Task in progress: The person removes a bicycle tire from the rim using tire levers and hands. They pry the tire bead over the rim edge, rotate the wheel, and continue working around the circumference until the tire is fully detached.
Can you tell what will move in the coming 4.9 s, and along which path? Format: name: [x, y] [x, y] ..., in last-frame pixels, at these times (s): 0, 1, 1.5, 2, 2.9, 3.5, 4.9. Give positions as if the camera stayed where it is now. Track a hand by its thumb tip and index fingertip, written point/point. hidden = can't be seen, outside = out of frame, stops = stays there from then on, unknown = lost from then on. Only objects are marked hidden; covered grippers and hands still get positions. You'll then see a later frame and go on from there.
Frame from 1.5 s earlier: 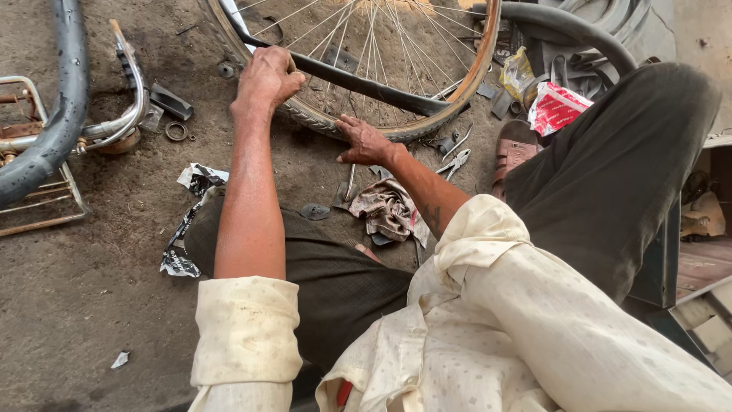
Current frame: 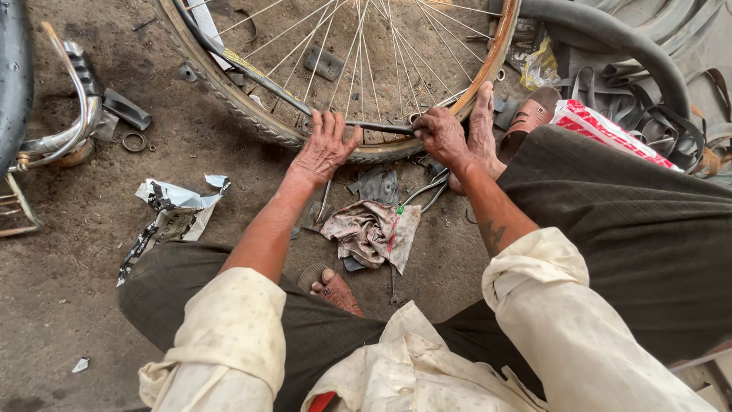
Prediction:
spoked bicycle wheel with tire: [343, 51] [344, 63] [345, 65] [350, 61] [339, 59] [333, 62] [351, 67]
black rubber inner tube: [280, 94] [253, 81] [255, 84] [260, 90] [257, 89] [252, 89] [278, 110]
left hand: [335, 143]/[356, 121] [333, 157]/[345, 152] [337, 166]/[349, 153] [351, 174]/[354, 159] [386, 157]/[385, 150] [361, 148]/[364, 127] [356, 127]/[355, 107]
right hand: [414, 134]/[414, 126] [410, 159]/[408, 141] [408, 160]/[401, 153] [385, 169]/[398, 160] [398, 148]/[394, 142] [399, 161]/[391, 155] [390, 133]/[392, 120]

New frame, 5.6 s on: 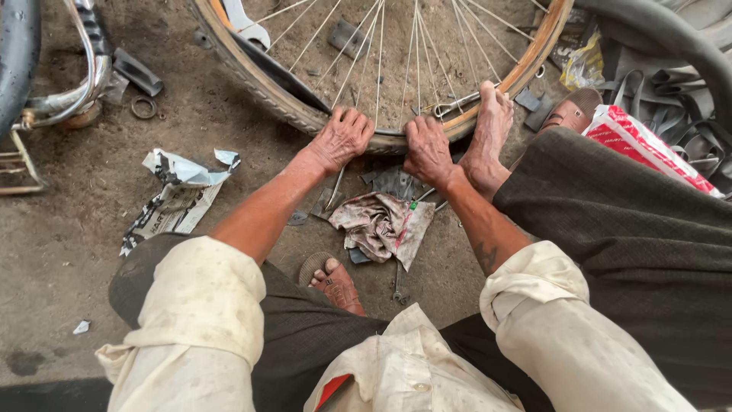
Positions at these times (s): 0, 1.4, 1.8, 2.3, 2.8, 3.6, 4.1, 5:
spoked bicycle wheel with tire: [383, 48] [358, 44] [354, 40] [359, 46] [357, 46] [353, 56] [350, 58] [385, 58]
black rubber inner tube: [286, 80] [283, 101] [282, 106] [290, 106] [296, 107] [299, 114] [325, 124] [365, 137]
left hand: [355, 137]/[365, 122] [351, 159]/[361, 143] [352, 165]/[366, 147] [393, 152]/[389, 139] [415, 155]/[400, 145] [404, 151]/[406, 144] [432, 134]/[432, 137] [322, 131]/[326, 121]
right hand: [412, 154]/[410, 134] [395, 148]/[391, 149] [396, 149]/[391, 154] [397, 146]/[388, 144] [422, 147]/[417, 145] [415, 169]/[416, 148] [467, 93]/[464, 79] [401, 160]/[406, 139]

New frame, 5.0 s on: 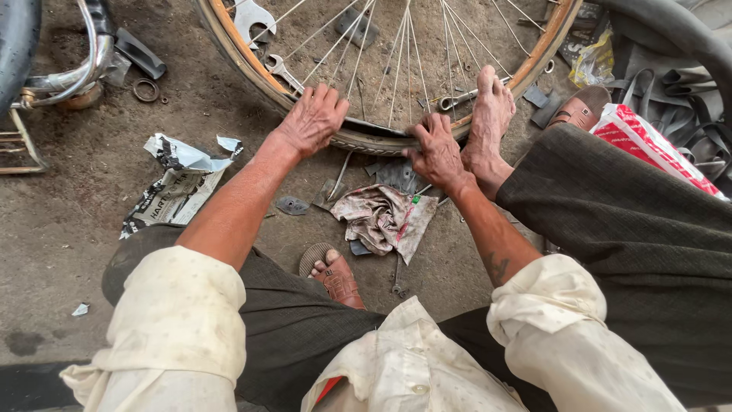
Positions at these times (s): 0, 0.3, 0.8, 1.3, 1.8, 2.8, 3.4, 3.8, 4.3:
spoked bicycle wheel with tire: [391, 48] [394, 50] [389, 51] [377, 49] [388, 36] [397, 20] [383, 44] [371, 49] [361, 66]
left hand: [325, 121]/[329, 111] [324, 129]/[336, 111] [313, 136]/[329, 123] [317, 141]/[343, 126] [326, 145]/[342, 131] [335, 146]/[346, 127] [359, 158]/[359, 144] [396, 174]/[400, 131] [400, 162]/[402, 138]
right hand: [404, 153]/[410, 132] [409, 161]/[406, 136] [405, 159]/[403, 139] [409, 155]/[393, 138] [396, 159]/[393, 153] [391, 145]/[383, 147] [379, 143]/[380, 133] [409, 138]/[404, 129] [427, 147]/[421, 141]

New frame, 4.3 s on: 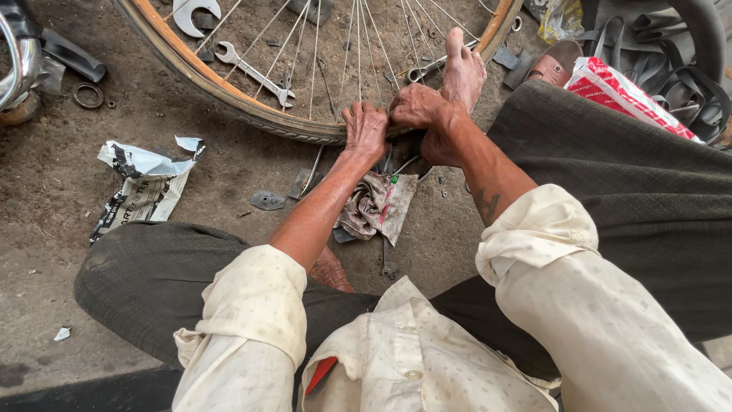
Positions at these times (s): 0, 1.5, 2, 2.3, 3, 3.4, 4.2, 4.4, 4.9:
spoked bicycle wheel with tire: [326, 44] [376, 7] [375, 10] [365, 22] [348, 34] [341, 39] [336, 42] [336, 44] [346, 35]
small open-ended wrench: [254, 73] [254, 73] [307, 77] [331, 79] [389, 83] [386, 90] [382, 110] stops
left hand: [379, 141]/[378, 116] [211, 34]/[210, 60] [202, 20]/[223, 37] [278, 28]/[269, 22] [349, 135]/[360, 107] [343, 145]/[354, 114] [348, 146]/[354, 123] [354, 149]/[353, 123] [333, 136]/[340, 118]
right hand: [405, 122]/[398, 117] [295, 182]/[269, 145] [290, 154]/[272, 118] [313, 177]/[302, 151] [408, 65]/[401, 71] [407, 76]/[396, 75] [397, 99]/[391, 103] [400, 103]/[393, 106] [391, 109]/[387, 108]

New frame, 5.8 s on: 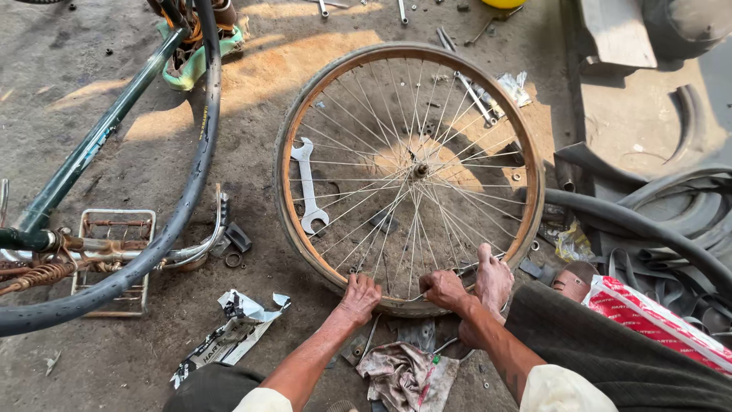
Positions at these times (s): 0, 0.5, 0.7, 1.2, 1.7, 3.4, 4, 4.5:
spoked bicycle wheel with tire: [412, 177] [407, 196] [409, 215] [410, 230] [418, 216] [402, 243] [399, 242] [400, 249]
small open-ended wrench: [421, 295] [415, 292] [414, 283] [396, 299] hidden [449, 281] [444, 285] [438, 299]
left hand: [363, 307]/[370, 290] [366, 310]/[369, 292] [368, 310]/[373, 291] [367, 297]/[372, 276] [278, 225]/[294, 227] [393, 284]/[386, 268] [408, 332]/[415, 305] [419, 312]/[418, 303]
right hand: [428, 293]/[424, 291] [421, 288]/[421, 283] [422, 282]/[418, 277] [408, 299]/[403, 295] [387, 289]/[385, 288] [465, 258]/[459, 266] [462, 270]/[454, 274] [452, 286]/[447, 290]

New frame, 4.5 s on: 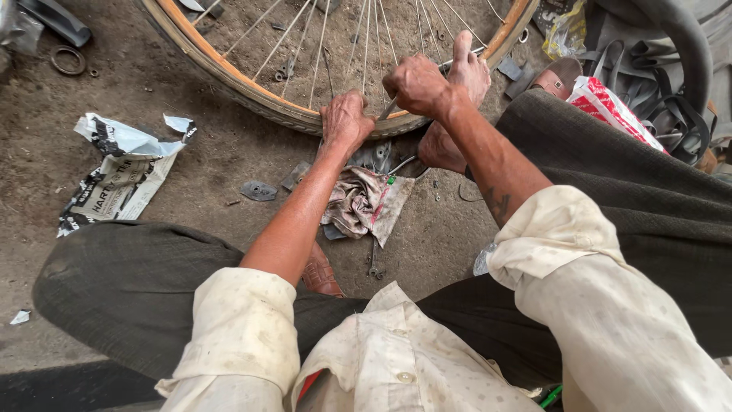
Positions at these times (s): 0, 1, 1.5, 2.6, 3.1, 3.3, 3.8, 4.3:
spoked bicycle wheel with tire: [341, 40] [335, 33] [352, 16] [372, 55] [379, 48] [382, 46] [361, 37] [330, 8]
small open-ended wrench: [390, 108] [429, 134] [395, 186] stops
thin metal tire lever: [316, 163] [316, 163] [316, 163] [316, 163] [316, 163] [316, 181] [337, 157] [378, 172]
left hand: [365, 121]/[363, 111] [375, 123]/[370, 120] [372, 119]/[366, 89] outside/[154, 10] unknown
right hand: [403, 89]/[398, 95] [427, 95]/[429, 101] [383, 124]/[379, 112] [375, 120]/[391, 122] [359, 154]/[344, 149] [335, 177]/[330, 171] [345, 178]/[335, 166] [374, 129]/[373, 116]

